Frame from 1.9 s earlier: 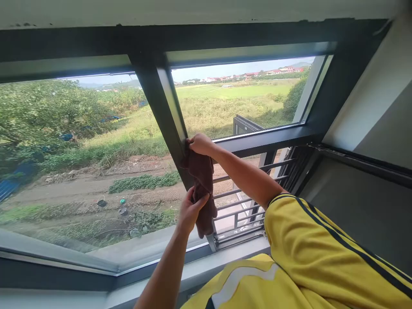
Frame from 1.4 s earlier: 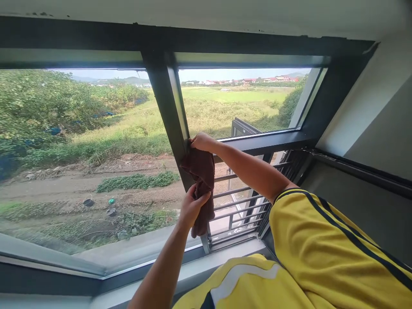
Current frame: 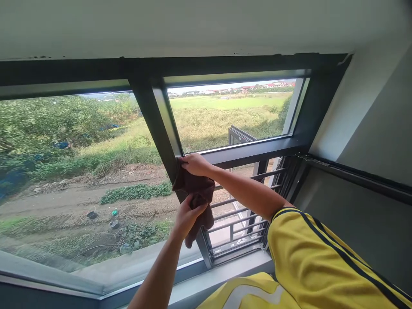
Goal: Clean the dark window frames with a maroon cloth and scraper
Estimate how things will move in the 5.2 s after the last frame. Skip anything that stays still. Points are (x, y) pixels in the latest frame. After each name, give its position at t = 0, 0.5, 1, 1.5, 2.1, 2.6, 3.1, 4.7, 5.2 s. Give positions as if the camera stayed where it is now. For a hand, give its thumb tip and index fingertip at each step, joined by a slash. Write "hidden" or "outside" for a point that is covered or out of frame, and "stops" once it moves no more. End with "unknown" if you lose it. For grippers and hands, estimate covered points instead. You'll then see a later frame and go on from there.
maroon cloth: (195, 194) (196, 191) (200, 195) (203, 197) (190, 195) (199, 223) (197, 193) outside outside
right hand: (183, 164)/(179, 163) (182, 160)/(182, 163) (181, 164)/(184, 167) (183, 162)/(181, 161) (173, 146)/(171, 146) (183, 176)/(182, 175) unknown

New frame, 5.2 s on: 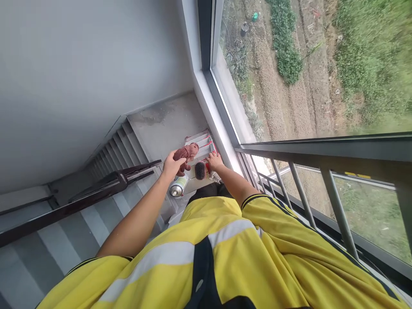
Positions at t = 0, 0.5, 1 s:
right hand: (209, 161)/(206, 158) (216, 170)/(215, 163) (214, 163)/(213, 159)

